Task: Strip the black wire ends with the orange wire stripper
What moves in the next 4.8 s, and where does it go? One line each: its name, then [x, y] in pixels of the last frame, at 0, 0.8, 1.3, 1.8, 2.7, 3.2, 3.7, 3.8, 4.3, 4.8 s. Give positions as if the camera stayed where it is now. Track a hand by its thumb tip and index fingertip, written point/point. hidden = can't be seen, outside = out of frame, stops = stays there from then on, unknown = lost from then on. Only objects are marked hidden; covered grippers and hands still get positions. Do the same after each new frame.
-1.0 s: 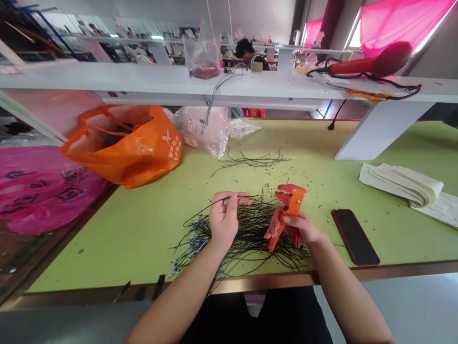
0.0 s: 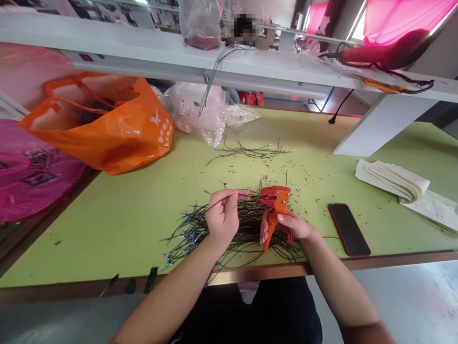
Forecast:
orange wire stripper: [277, 210] [275, 213] [275, 211] [274, 209] [286, 202] [280, 202] [278, 201] [278, 201] [281, 202] [282, 203]
black wire with blue tip: [213, 205] [219, 207] [217, 207] [217, 208] [220, 223] [229, 244] [231, 253] [231, 254] [236, 257] [235, 258]
left hand: [236, 194]/[237, 194] [244, 198]/[243, 197] [240, 198]/[241, 196] [240, 195]/[239, 196] [243, 201]/[247, 197] [254, 208]/[263, 205] [261, 212]/[269, 211] [262, 212]/[269, 210] [264, 218]/[273, 214] [267, 223]/[275, 216]
right hand: [277, 216]/[266, 231] [273, 217]/[264, 235] [276, 213]/[267, 229] [276, 206]/[268, 228] [290, 205]/[270, 211] [281, 205]/[264, 212] [277, 205]/[263, 204] [277, 205]/[262, 205] [280, 205]/[267, 209] [282, 207]/[270, 209]

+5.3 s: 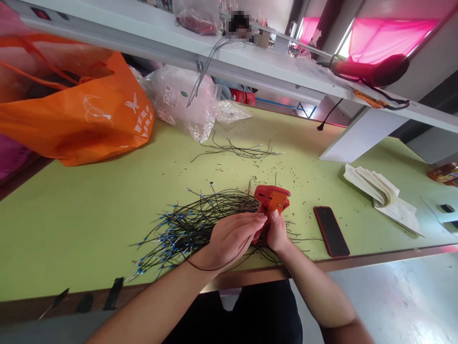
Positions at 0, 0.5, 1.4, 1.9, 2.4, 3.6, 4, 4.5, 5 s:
orange wire stripper: [271, 206] [285, 202] [320, 194] [339, 194] [326, 192] [316, 188] [313, 188] [306, 189] [288, 205]
black wire with blue tip: hidden hidden hidden hidden hidden [238, 151] [237, 145] [229, 152] [206, 208]
left hand: [258, 228]/[265, 223] [250, 218]/[254, 216] [209, 209]/[214, 211] [233, 237]/[238, 237] [250, 237]/[257, 243] [238, 153]/[240, 158] [247, 147]/[245, 141] [246, 146]/[244, 148] [240, 202]/[224, 198]
right hand: [274, 210]/[258, 217] [270, 210]/[265, 207] [303, 198]/[302, 197] [334, 190]/[324, 191] [319, 189]/[310, 191] [311, 185]/[304, 188] [308, 184]/[301, 187] [299, 185]/[294, 186] [273, 214]/[265, 199]

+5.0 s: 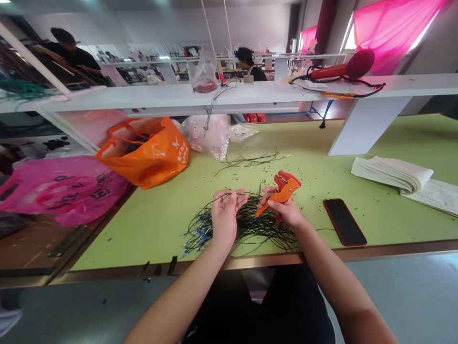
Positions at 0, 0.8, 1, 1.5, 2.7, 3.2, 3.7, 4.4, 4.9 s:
orange wire stripper: [282, 194] [279, 193] [278, 189] [259, 201] [263, 200] [261, 198] [302, 180] [265, 195] [267, 196]
black wire with blue tip: [217, 199] [233, 201] [230, 197] [216, 191] [220, 195] [217, 196] [177, 193] [224, 226] [226, 227]
left hand: [238, 192]/[231, 193] [260, 196]/[260, 195] [257, 192]/[256, 193] [239, 186]/[239, 188] [244, 189]/[244, 192] [243, 188]/[243, 191] [209, 177]/[210, 183] [251, 200]/[254, 197] [254, 203]/[258, 201]
right hand: [269, 202]/[264, 192] [264, 198]/[265, 197] [266, 195]/[265, 196] [257, 206]/[252, 216] [256, 202]/[259, 215] [261, 199]/[263, 215] [307, 178]/[290, 188] [268, 196]/[256, 203] [268, 196]/[257, 199]

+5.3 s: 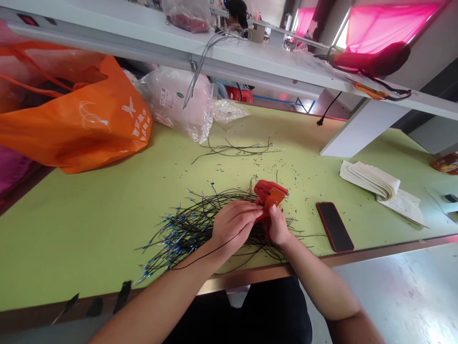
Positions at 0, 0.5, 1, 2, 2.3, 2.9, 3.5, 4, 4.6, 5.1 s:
orange wire stripper: [269, 202] [270, 203] [270, 203] [271, 202] [281, 197] [303, 190] [321, 185] [305, 184] [291, 190] [269, 205]
black wire with blue tip: [218, 248] [216, 255] [214, 256] [212, 257] [213, 250] hidden hidden hidden hidden hidden
black wire with blue tip: hidden hidden hidden hidden hidden hidden hidden [236, 148] [216, 162] [184, 206]
left hand: [254, 212]/[264, 214] [257, 214]/[264, 215] [257, 215]/[265, 216] [256, 214]/[263, 216] [256, 213]/[260, 215] [222, 208]/[228, 210] [235, 176]/[233, 179] [250, 144]/[247, 147] [216, 154]/[209, 160] [182, 206]/[175, 206]
right hand: [271, 204]/[257, 204] [270, 205]/[256, 208] [269, 204]/[257, 210] [278, 201]/[262, 212] [271, 202]/[267, 202] [294, 195]/[290, 196] [318, 184]/[308, 184] [302, 181]/[294, 184] [285, 189]/[275, 181] [261, 219]/[252, 204]

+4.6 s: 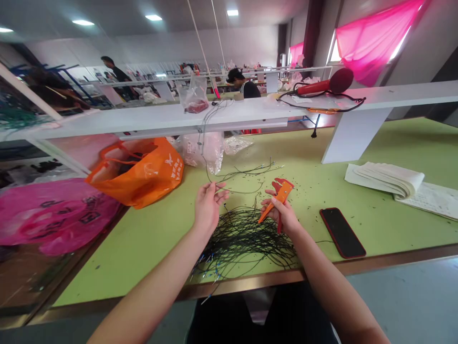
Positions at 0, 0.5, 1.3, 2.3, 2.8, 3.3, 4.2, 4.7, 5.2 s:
orange wire stripper: [280, 199] [261, 214] [265, 216] [257, 215] [258, 217] [258, 216] [259, 216] [295, 200] [261, 211]
black wire with blue tip: [217, 186] [194, 219] [170, 224] [199, 217] [203, 220] [205, 219] [207, 221] [160, 222] [217, 253]
left hand: [215, 180]/[213, 185] [192, 218]/[190, 219] [159, 225]/[166, 225] [234, 203]/[232, 204] [238, 206]/[237, 206] [239, 205]/[238, 207] [238, 205]/[234, 209] [205, 195]/[200, 201] [245, 218]/[246, 217]
right hand: [271, 199]/[267, 193] [254, 226]/[248, 215] [256, 229]/[254, 222] [261, 213]/[250, 224] [259, 215]/[249, 226] [258, 215]/[251, 225] [254, 218]/[259, 229] [307, 192]/[285, 190] [268, 210]/[254, 225]

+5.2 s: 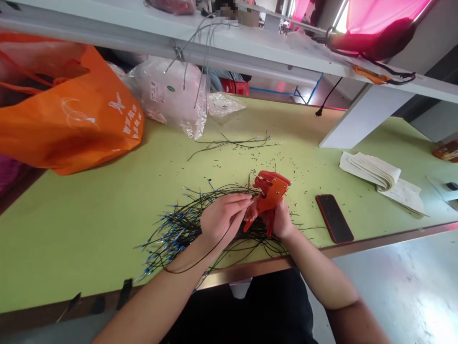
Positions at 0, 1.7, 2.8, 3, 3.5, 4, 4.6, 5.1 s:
orange wire stripper: [269, 197] [269, 199] [295, 187] [301, 188] [317, 179] [298, 180] [292, 181] [291, 180]
black wire with blue tip: [212, 250] [219, 261] [207, 270] hidden hidden hidden hidden hidden
black wire with blue tip: hidden hidden hidden hidden hidden [239, 141] [236, 120] [224, 137]
left hand: [248, 204]/[251, 204] [258, 219]/[264, 216] [240, 199]/[236, 202] [220, 204]/[230, 210] [231, 169]/[231, 172] [257, 150]/[254, 144] [240, 114]/[242, 114] [231, 134]/[227, 134]
right hand: [281, 198]/[256, 212] [269, 203]/[258, 206] [282, 192]/[281, 195] [290, 194]/[289, 196] [320, 175]/[307, 179] [299, 178]/[287, 181] [292, 178]/[282, 180] [290, 177]/[281, 178]

